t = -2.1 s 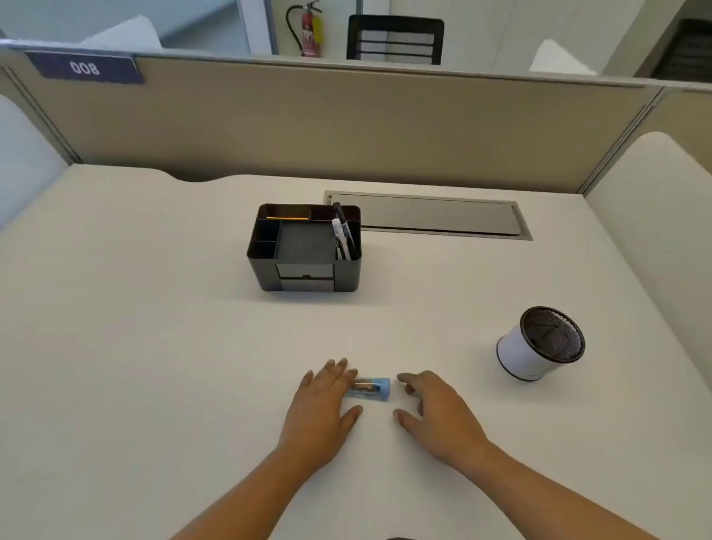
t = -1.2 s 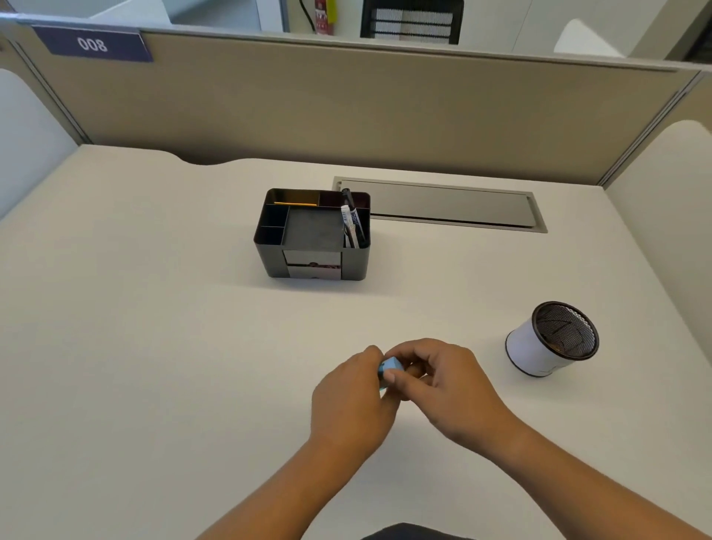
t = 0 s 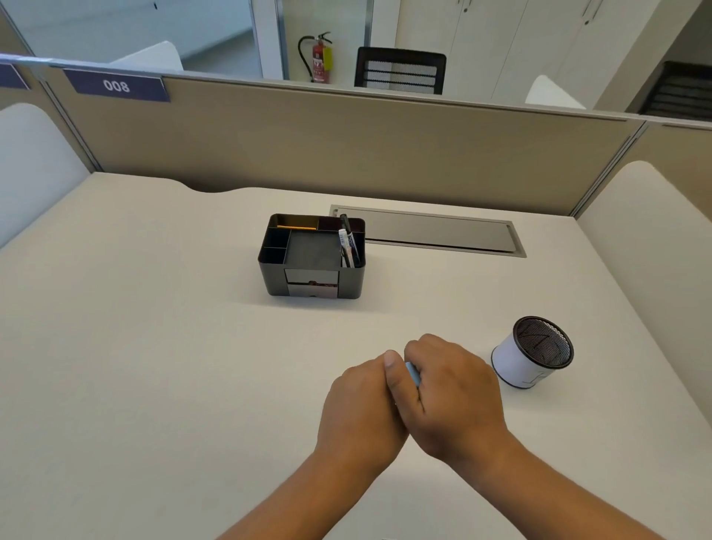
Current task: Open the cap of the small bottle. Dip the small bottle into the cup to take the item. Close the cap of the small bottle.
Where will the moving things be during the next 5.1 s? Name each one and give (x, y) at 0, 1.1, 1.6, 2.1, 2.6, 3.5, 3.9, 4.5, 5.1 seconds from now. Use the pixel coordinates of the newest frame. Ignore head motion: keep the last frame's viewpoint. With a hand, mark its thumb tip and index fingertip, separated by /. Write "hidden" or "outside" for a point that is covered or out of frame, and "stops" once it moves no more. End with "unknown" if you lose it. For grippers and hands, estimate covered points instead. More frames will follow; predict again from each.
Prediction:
small clear blue-tinted bottle: hidden hidden (398, 351) (401, 369) (517, 327) (542, 330) (544, 328) (518, 320) (412, 349)
light blue bottle cap: (413, 373) (411, 363) (447, 329) (475, 404) (479, 414) (480, 416) (481, 415) (484, 388) (455, 346)
left hand: (399, 383)/(403, 402) (411, 383)/(413, 387) (400, 361)/(402, 354) (403, 378)/(406, 362) (519, 336)/(519, 317) (539, 333)/(552, 322) (543, 337)/(550, 329) (527, 332)/(528, 312) (418, 363)/(417, 339)
right hand: (390, 351)/(422, 386) (389, 370)/(402, 359) (439, 331)/(442, 326) (462, 405)/(470, 405) (466, 415)/(473, 410) (468, 413)/(472, 409) (470, 412)/(472, 409) (476, 395)/(480, 378) (453, 361)/(455, 334)

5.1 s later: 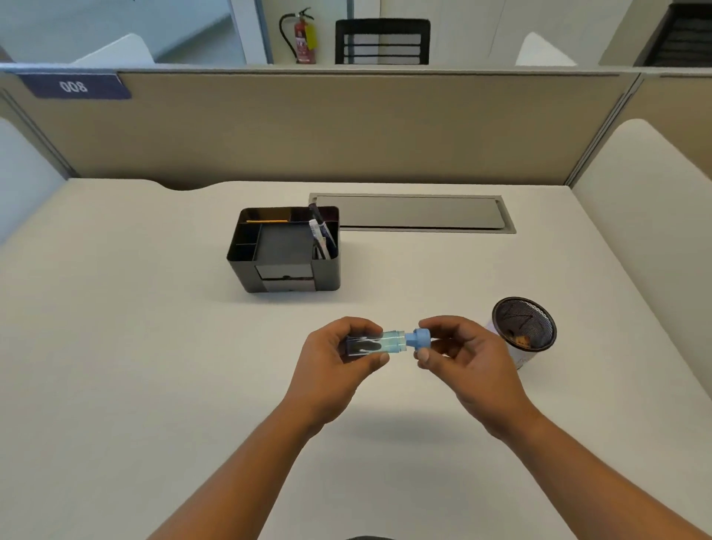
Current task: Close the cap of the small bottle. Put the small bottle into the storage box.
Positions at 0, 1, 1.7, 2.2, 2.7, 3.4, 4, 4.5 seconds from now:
small clear blue-tinted bottle: (376, 344) (346, 362) (342, 363) (342, 359) (339, 352) (341, 345) (340, 323) (280, 246)
light blue bottle cap: (421, 338) (383, 356) (378, 356) (373, 358) (375, 346) (373, 336) (368, 322) (299, 243)
left hand: (384, 358)/(381, 333) (353, 363)/(357, 348) (351, 373)/(352, 346) (345, 367)/(353, 344) (352, 362)/(355, 337) (353, 350)/(354, 324) (351, 334)/(349, 307) (286, 248)/(286, 229)
right hand: (419, 354)/(419, 326) (383, 371)/(376, 343) (375, 371)/(368, 342) (375, 352)/(367, 357) (370, 359)/(365, 335) (367, 338)/(361, 333) (364, 321)/(357, 318) (383, 391)/(382, 383)

